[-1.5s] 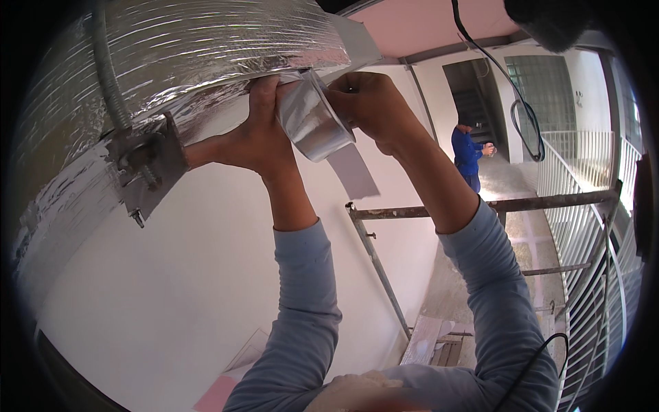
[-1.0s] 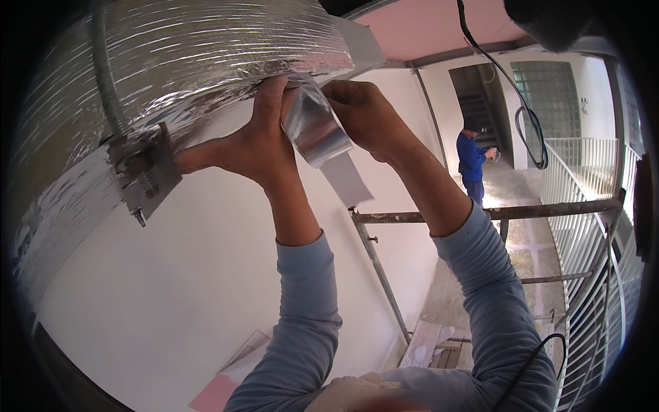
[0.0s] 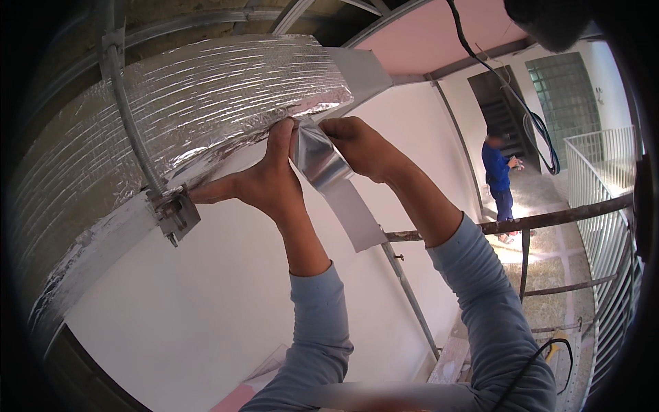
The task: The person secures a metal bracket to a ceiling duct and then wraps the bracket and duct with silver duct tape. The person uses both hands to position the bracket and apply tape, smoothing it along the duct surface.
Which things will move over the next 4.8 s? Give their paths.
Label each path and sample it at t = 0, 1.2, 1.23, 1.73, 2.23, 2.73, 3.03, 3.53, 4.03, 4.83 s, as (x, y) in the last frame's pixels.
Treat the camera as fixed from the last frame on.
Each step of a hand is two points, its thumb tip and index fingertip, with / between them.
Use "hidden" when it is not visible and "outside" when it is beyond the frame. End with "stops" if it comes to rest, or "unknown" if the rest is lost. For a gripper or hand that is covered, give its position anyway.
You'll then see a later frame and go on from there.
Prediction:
roll of silver foil tape: (321, 160) (322, 162) (321, 158) (319, 150) (406, 257) (437, 330) (434, 360) (412, 395) (405, 392) (366, 363)
left hand: (287, 111)/(188, 179) (284, 112)/(188, 184) (284, 111)/(190, 183) (292, 115)/(187, 190) (294, 138)/(224, 169) (340, 179)/(319, 176) (190, 278)/(170, 245) (222, 256)/(240, 170) (205, 270)/(202, 183) (196, 261)/(136, 213)
right hand: (317, 141)/(309, 140) (306, 160)/(299, 143) (305, 159)/(298, 143) (319, 157)/(312, 147) (400, 256)/(400, 243) (431, 335)/(428, 327) (429, 358)/(425, 352) (408, 393)/(405, 389) (404, 386)/(397, 386) (358, 362)/(355, 364)

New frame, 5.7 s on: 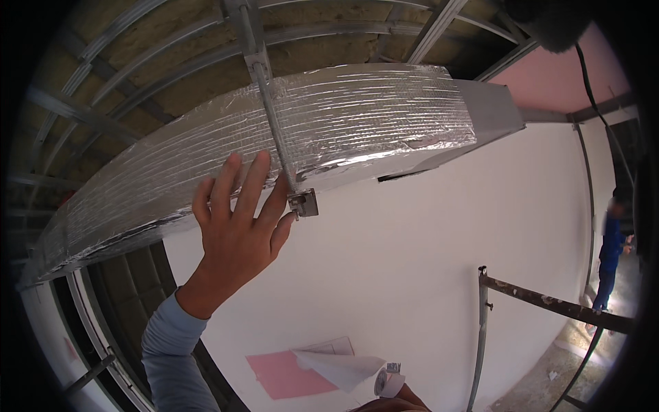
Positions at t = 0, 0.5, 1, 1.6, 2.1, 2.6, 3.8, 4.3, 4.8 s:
roll of silver foil tape: (388, 383) (383, 344) (376, 353) (376, 390) (369, 398) (374, 406) (375, 405) (372, 409) (355, 383)
left hand: (289, 218)/(282, 175) (384, 372)/(355, 318) (370, 353)/(368, 344) (372, 388)/(372, 374) (370, 394)/(372, 382) (371, 409)/(373, 396) (373, 404)/(375, 396) (369, 407)/(372, 399) (353, 383)/(354, 368)
right hand: (380, 383)/(377, 378) (376, 345)/(374, 337) (408, 246)/(405, 213) (404, 167)/(354, 134) (437, 190)/(396, 142) (434, 176)/(434, 122) (356, 169)/(353, 69) (356, 175)/(351, 96) (458, 250)/(498, 228)

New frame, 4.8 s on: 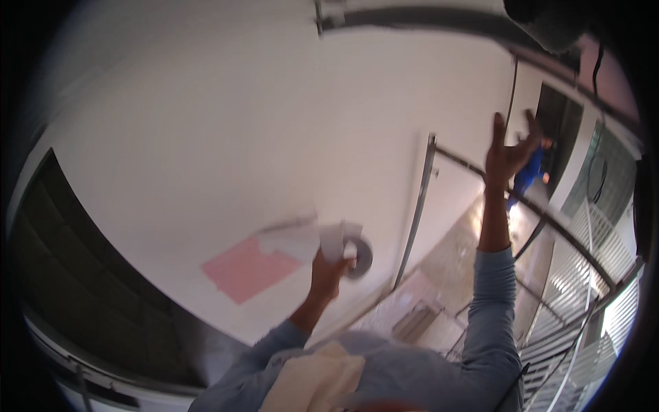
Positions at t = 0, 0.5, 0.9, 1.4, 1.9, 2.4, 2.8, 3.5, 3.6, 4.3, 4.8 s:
roll of silver foil tape: (352, 256) (348, 295) (349, 307) (366, 291) (352, 299) (342, 284) (349, 275) (356, 206) (354, 196) (384, 92) (376, 108)
left hand: (352, 257)/(343, 239) (352, 296)/(346, 278) (344, 305)/(337, 294) (328, 335)/(333, 328) (347, 313)/(342, 276) (334, 285)/(325, 252) (339, 273)/(330, 249) (339, 208)/(330, 186) (332, 201)/(325, 173) (337, 118)/(318, 96) (329, 104)/(319, 83)
right hand: (492, 116)/(528, 113) (362, 293)/(364, 272) (357, 310)/(368, 281) (370, 300)/(382, 274) (359, 303)/(366, 274) (369, 302)/(369, 275) (371, 286)/(372, 263) (370, 217)/(388, 186) (359, 214)/(381, 175) (383, 120)/(399, 76) (387, 136)/(386, 93)

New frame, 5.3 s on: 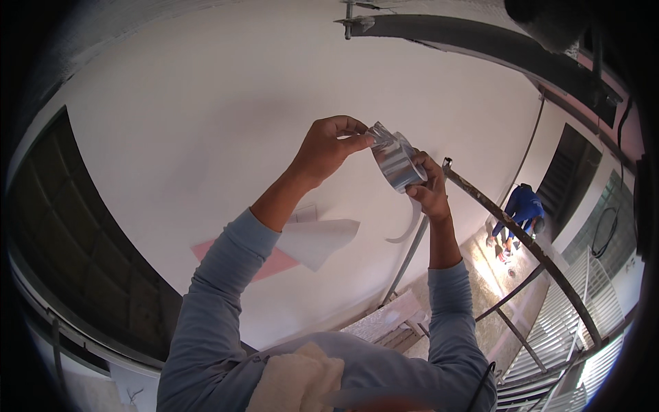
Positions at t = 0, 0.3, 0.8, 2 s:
roll of silver foil tape: (398, 163) (405, 141) (418, 72) (430, 76)
left hand: (371, 139)/(368, 138) (369, 122)/(367, 116) (353, 64)/(350, 52) (363, 32)/(362, 22)
right hand: (406, 190)/(408, 167) (411, 173)/(421, 149) (422, 103)/(438, 84) (429, 104)/(446, 85)

